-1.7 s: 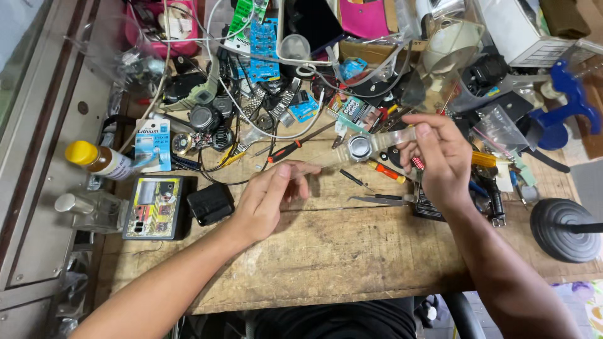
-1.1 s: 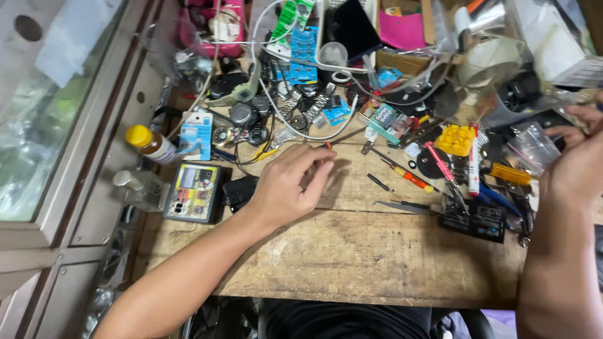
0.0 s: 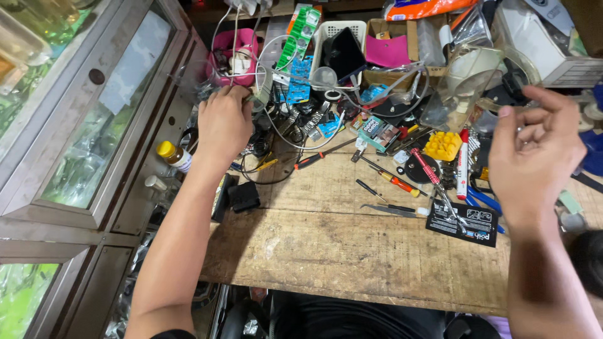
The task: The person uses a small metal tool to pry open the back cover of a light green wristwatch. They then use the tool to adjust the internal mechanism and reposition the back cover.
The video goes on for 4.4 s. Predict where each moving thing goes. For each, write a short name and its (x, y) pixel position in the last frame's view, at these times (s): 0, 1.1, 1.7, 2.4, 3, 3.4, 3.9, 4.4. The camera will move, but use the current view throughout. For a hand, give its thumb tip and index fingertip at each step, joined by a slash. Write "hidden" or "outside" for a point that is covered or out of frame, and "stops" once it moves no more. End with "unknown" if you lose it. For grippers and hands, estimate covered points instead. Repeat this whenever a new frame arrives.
light green wristwatch: (257, 98) (329, 186) (330, 186) (330, 186) (331, 186) (337, 190) (327, 188) (326, 188)
small black precision screwdriver: (367, 187) (367, 187) (367, 187) (367, 187) (367, 187) (367, 187) (368, 189) (368, 173)
curved metal tweezers: (392, 209) hidden hidden (389, 204) (386, 203) (392, 199) (392, 196) hidden
left hand: (247, 106)/(246, 97) (317, 195)/(332, 173) (336, 201)/(332, 166) (343, 211)/(330, 168) (344, 208)/(330, 178) (351, 213)/(333, 187) (338, 213)/(327, 176) (337, 213)/(331, 173)
right hand: (513, 106)/(531, 93) (341, 217)/(333, 202) (350, 243)/(327, 216) (371, 202)/(371, 192) (374, 202)/(377, 195) (372, 197)/(380, 189) (370, 190)/(372, 186) (376, 175)/(365, 166)

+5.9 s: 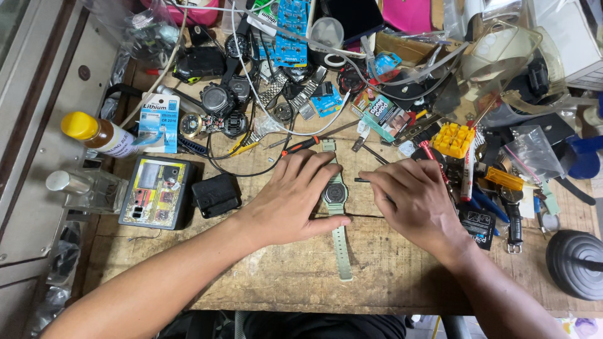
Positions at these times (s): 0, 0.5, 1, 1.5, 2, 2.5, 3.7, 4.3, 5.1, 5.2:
small black precision screwdriver: (364, 180) (376, 171) (357, 184) (353, 180) (351, 178) (343, 182) (343, 183) (349, 179) (343, 184) (347, 180)
left hand: (346, 223)/(338, 171) (349, 225)/(337, 181) (349, 230)/(327, 191) (348, 231)/(337, 170) stops
right hand: (367, 186)/(363, 177) (377, 185)/(378, 157) (361, 187)/(364, 172) (363, 182)/(366, 171) (357, 183)/(364, 171) (353, 184)/(354, 176) (347, 186)/(354, 182) (355, 183)/(362, 166) (346, 187)/(353, 182) (353, 182)/(353, 176)

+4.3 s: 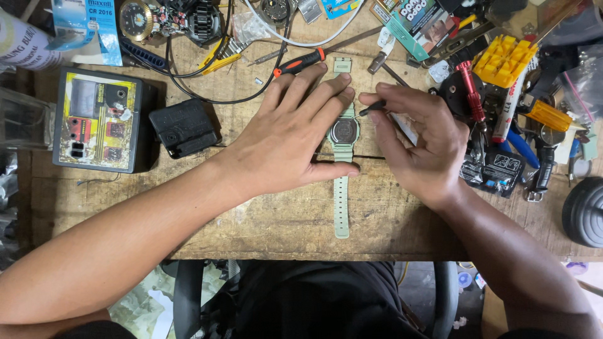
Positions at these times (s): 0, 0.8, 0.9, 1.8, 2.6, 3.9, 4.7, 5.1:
small black precision screwdriver: (372, 107) (362, 115) (369, 109) (374, 108) (367, 136) (357, 146) (361, 143) hidden
right hand: (372, 113)/(387, 89) (361, 119)/(372, 112) (371, 112)/(373, 104) (377, 112)/(382, 92) (382, 131)/(377, 117) (357, 163)/(362, 147) (362, 151)/(364, 134) (371, 142)/(367, 136)

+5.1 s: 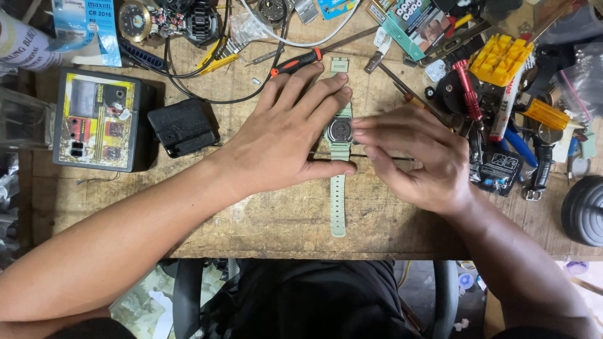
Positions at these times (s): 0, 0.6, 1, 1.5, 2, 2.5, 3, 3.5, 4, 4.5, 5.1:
right hand: (367, 139)/(363, 133) (354, 152)/(358, 146) (356, 154)/(356, 146) (358, 144)/(363, 126) (366, 139)/(359, 129) (368, 141)/(361, 139) (357, 149)/(357, 142) (354, 154)/(358, 147) (358, 148)/(355, 136) (368, 139)/(364, 119) (357, 150)/(352, 140)

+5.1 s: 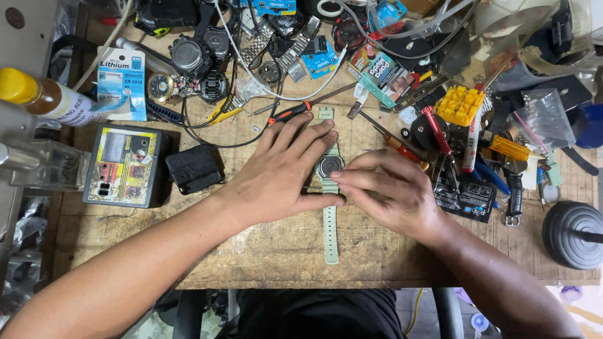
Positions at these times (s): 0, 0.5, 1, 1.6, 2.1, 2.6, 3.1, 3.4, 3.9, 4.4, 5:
right hand: (341, 185)/(336, 177) (345, 181)/(337, 174) (347, 174)/(345, 159) (335, 179)/(333, 168) (327, 187)/(331, 172) (331, 182)/(320, 168) (332, 183)/(325, 177) (321, 198)/(323, 182) (327, 191)/(325, 185) (331, 184)/(327, 179) (332, 184)/(325, 177)

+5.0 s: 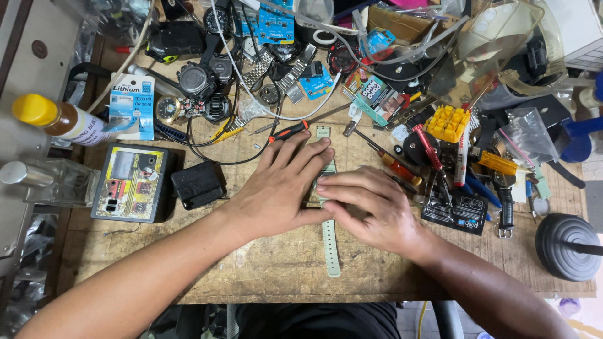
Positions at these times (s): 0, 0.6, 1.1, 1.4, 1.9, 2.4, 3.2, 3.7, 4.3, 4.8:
right hand: (327, 198)/(321, 192) (326, 199)/(322, 191) (341, 177)/(342, 159) (343, 170)/(341, 158) (324, 181)/(331, 167) (325, 173)/(314, 157) (322, 181)/(319, 174) (323, 175)/(319, 170) (328, 171)/(321, 163) (332, 171)/(323, 162)

